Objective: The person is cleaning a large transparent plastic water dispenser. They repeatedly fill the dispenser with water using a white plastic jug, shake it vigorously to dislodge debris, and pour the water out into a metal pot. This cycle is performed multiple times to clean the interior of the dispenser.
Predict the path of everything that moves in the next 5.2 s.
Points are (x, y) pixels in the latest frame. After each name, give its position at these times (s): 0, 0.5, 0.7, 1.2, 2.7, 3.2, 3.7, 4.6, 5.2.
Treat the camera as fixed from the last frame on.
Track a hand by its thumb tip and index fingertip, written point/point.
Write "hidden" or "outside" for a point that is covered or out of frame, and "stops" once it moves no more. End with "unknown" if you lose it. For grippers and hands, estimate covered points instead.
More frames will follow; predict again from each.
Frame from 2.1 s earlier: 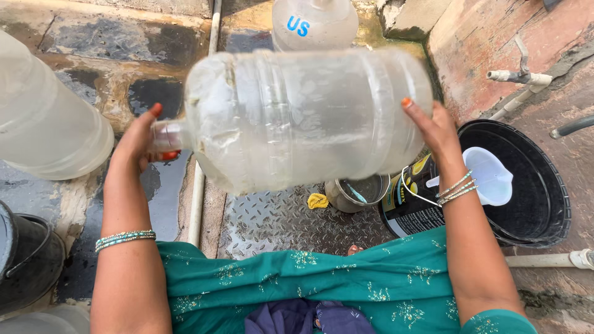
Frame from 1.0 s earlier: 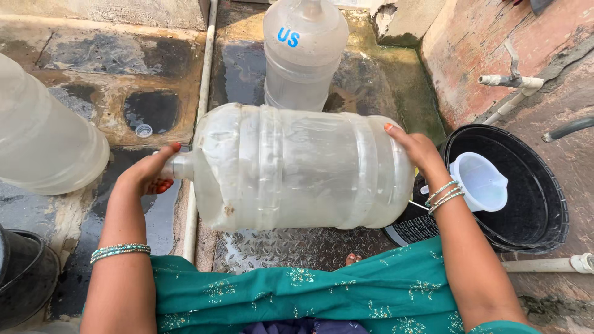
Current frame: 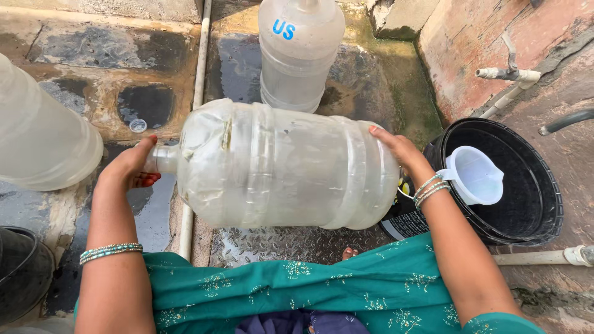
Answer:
large transparent plastic water dispenser bottle: (283, 167) (290, 108) (293, 91) (278, 91) (309, 89) (299, 147) (308, 97) (345, 86) (281, 170)
left hand: (153, 132)/(157, 159) (43, 115)/(72, 99) (92, 99)/(118, 107) (115, 90)/(111, 90) (91, 103)/(95, 112) (183, 129)/(181, 143) (113, 115)/(110, 117) (105, 114)/(108, 117) (154, 130)/(154, 155)
right hand: (375, 126)/(377, 136) (487, 121)/(458, 82) (450, 103)/(423, 81) (422, 97)/(417, 78) (454, 109)/(427, 86) (391, 115)/(391, 126) (439, 112)/(417, 91) (475, 101)/(446, 76) (378, 125)/(369, 134)

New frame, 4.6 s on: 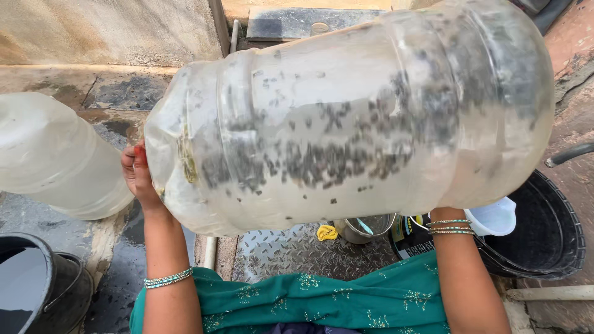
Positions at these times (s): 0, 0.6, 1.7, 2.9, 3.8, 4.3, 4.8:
large transparent plastic water dispenser bottle: (343, 125) (288, 200) (288, 201) (310, 143) (299, 199) (336, 132) (289, 200)
left hand: (136, 149)/(138, 152) (175, 163)/(173, 185) (189, 165)/(180, 181) (169, 155)/(161, 146) (191, 170)/(189, 187) (136, 159)/(139, 148) (195, 166)/(190, 189)
right hand: (463, 139)/(436, 116) (380, 159)/(373, 167) (376, 166)/(375, 179) (437, 152)/(426, 131) (380, 168)/(382, 183) (454, 152)/(431, 126) (377, 166)/(378, 180)

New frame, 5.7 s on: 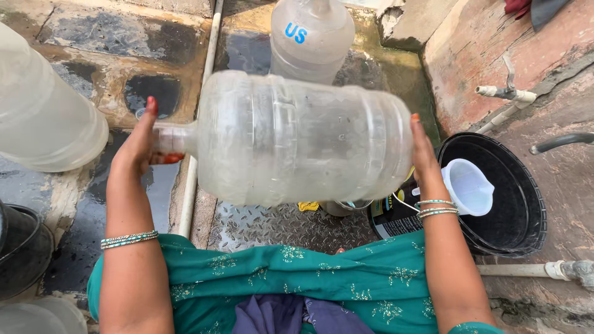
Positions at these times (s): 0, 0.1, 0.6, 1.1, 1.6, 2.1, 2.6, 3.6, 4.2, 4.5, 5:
large transparent plastic water dispenser bottle: (299, 141) (291, 174) (321, 107) (290, 174) (313, 86) (267, 147) (289, 72) (278, 67) (295, 165) (294, 119) (305, 85)
left hand: (153, 106)/(168, 126) (175, 127)/(173, 154) (83, 115)/(104, 110) (176, 127)/(171, 153) (106, 109)/(109, 93) (146, 114)/(148, 131) (108, 105)/(103, 102) (117, 100)/(134, 91) (165, 123)/(169, 143) (146, 114)/(149, 111) (89, 92)/(109, 105)
right hand: (416, 122)/(402, 119) (387, 143)/(383, 156) (459, 148)/(446, 117) (380, 150)/(379, 163) (486, 140)/(461, 107) (384, 125)/(376, 126) (487, 133)/(456, 98) (433, 138)/(443, 93) (392, 136)/(390, 149) (408, 118)/(405, 108) (450, 124)/(427, 101)

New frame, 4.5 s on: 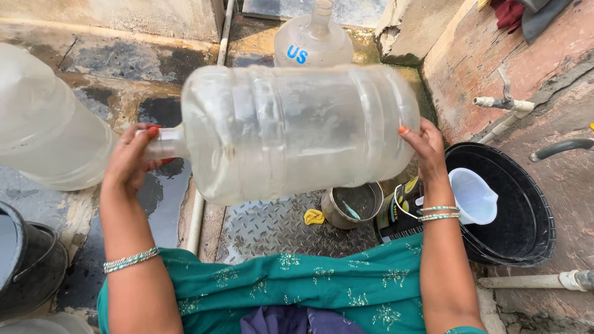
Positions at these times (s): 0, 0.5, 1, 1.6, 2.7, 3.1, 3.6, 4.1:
large transparent plastic water dispenser bottle: (295, 132) (304, 100) (286, 168) (315, 111) (305, 115) (292, 164) (339, 121) (290, 186)
left hand: (155, 130)/(158, 128) (104, 112)/(121, 124) (162, 139)/(158, 148) (141, 114)/(156, 127) (121, 113)/(141, 126) (171, 144)/(175, 154) (131, 124)/(136, 124) (181, 155)/(176, 177)
right hand: (405, 128)/(403, 119) (446, 132)/(424, 111) (377, 154)/(378, 158) (455, 141)/(443, 123) (454, 130)/(423, 109) (392, 149)/(385, 150) (460, 145)/(435, 111) (376, 153)/(378, 168)

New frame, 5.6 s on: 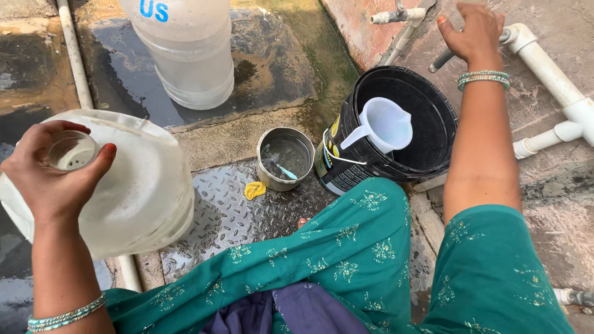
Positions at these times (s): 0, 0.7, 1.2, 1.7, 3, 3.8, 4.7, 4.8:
large transparent plastic water dispenser bottle: (107, 184) (144, 196) (172, 192) (7, 98) (160, 114) (131, 94) (136, 81) (154, 96)
left hand: (104, 149)/(73, 140) (154, 158)/(97, 122) (60, 136)/(97, 100) outside (14, 158)/outside (12, 247)/outside (31, 232)/outside (33, 143)/outside

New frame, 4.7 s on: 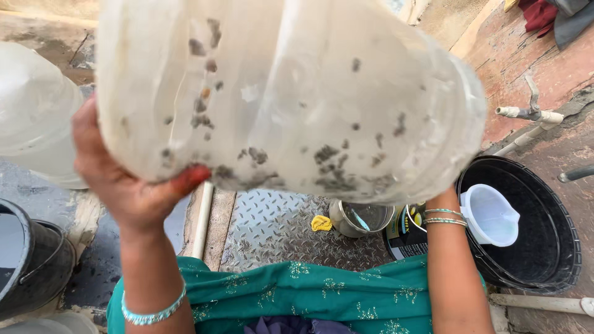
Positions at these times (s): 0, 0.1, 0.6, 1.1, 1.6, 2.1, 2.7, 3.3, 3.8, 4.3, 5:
large transparent plastic water dispenser bottle: (283, 97) (282, 111) (278, 87) (273, 150) (267, 98) (273, 181) (257, 96) (272, 88) (271, 138) (260, 93) (265, 153)
left hand: (208, 179)/(150, 116) (210, 119)/(167, 98) (102, 193)/(49, 110) (201, 123)/(156, 125) (117, 278)/(78, 177) (205, 130)/(164, 150) (179, 248)/(112, 156) (60, 136)/(77, 89) (195, 122)/(156, 117) (88, 182)/(73, 136) (178, 131)/(159, 128)
right hand: (438, 136)/(421, 131) (414, 143)/(399, 144) (493, 118)/(463, 98) (393, 150)/(382, 163) (486, 129)/(449, 121) (387, 161)/(378, 177) (465, 137)/(429, 132) (464, 123)/(449, 114) (399, 149)/(385, 158) (487, 132)/(455, 123) (397, 150)/(384, 161)

